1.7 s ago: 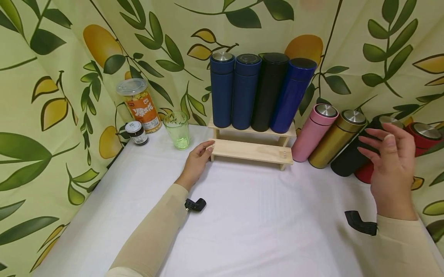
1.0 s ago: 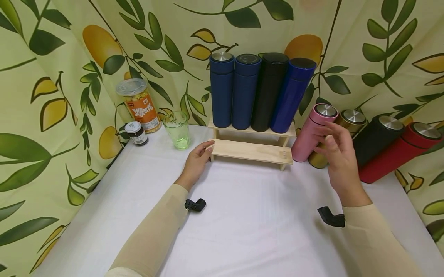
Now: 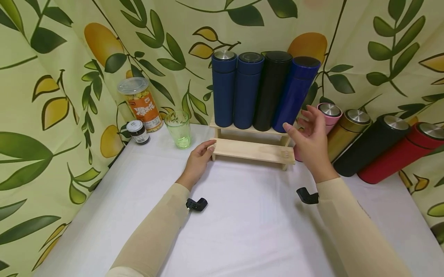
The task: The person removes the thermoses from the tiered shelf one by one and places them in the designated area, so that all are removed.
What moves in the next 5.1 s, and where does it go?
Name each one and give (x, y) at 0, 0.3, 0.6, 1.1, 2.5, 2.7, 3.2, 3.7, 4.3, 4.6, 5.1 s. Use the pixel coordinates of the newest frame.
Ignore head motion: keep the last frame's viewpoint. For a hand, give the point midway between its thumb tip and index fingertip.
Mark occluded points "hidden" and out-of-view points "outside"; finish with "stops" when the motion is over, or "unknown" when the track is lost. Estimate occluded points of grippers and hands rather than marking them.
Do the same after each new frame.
glossy royal blue thermos: (294, 94) (294, 94) (294, 94) (294, 93) (297, 107) (302, 111) (317, 124) (323, 137) (328, 144) (323, 149) (320, 148)
right hand: (301, 114) (300, 106) (299, 99) (298, 95) (299, 111) (303, 117) (318, 128) (327, 140) (332, 147) (329, 151) (325, 152)

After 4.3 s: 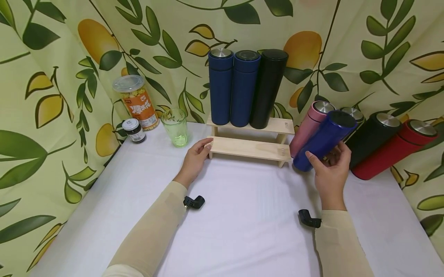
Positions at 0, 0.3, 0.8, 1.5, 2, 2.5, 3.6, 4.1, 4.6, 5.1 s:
glossy royal blue thermos: (323, 141) (319, 146) (315, 145) (316, 145) (317, 145) (318, 138) stops
right hand: (327, 145) (324, 148) (320, 149) (319, 150) (324, 147) (346, 139) (348, 121) (303, 121) (277, 113) (272, 93)

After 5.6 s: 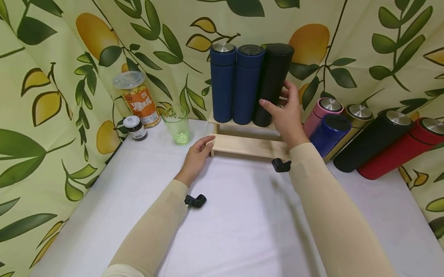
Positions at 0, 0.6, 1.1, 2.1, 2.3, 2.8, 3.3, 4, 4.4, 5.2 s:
all-black thermos: (272, 84) (273, 87) (276, 96) (297, 129) (311, 130) (344, 131) (381, 133) (365, 143) (354, 150) (351, 152)
right hand: (274, 87) (275, 91) (278, 101) (299, 136) (310, 136) (344, 136) (373, 140) (366, 147) (358, 153) (353, 155)

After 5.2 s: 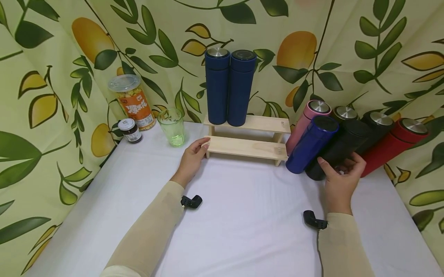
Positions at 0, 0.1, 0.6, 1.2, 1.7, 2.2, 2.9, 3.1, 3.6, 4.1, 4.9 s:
right hand: (341, 154) (341, 154) (339, 153) (338, 154) (346, 152) (368, 144) (376, 136) (357, 134) (306, 127) (266, 124) (248, 99)

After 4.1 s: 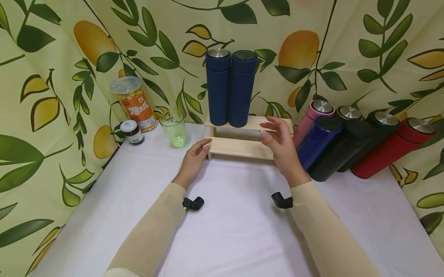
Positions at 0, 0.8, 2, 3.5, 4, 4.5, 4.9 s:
matte navy thermos with dark lid: (241, 88) (241, 88) (244, 92) (292, 130) (328, 131) (352, 127) (377, 126)
right hand: (268, 124) (249, 100) (246, 95) (291, 137) (325, 137) (348, 136) (370, 137)

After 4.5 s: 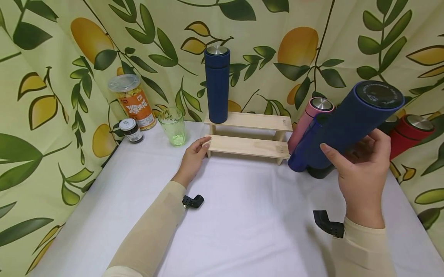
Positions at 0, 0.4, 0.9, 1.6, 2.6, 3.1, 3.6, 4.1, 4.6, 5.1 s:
matte navy thermos with dark lid: (351, 125) (375, 123) (398, 127) (397, 137) (370, 155) (366, 157) stops
right hand: (347, 133) (368, 134) (397, 137) (404, 144) (375, 161) (369, 162) (370, 162) (370, 161) (403, 156) (416, 150)

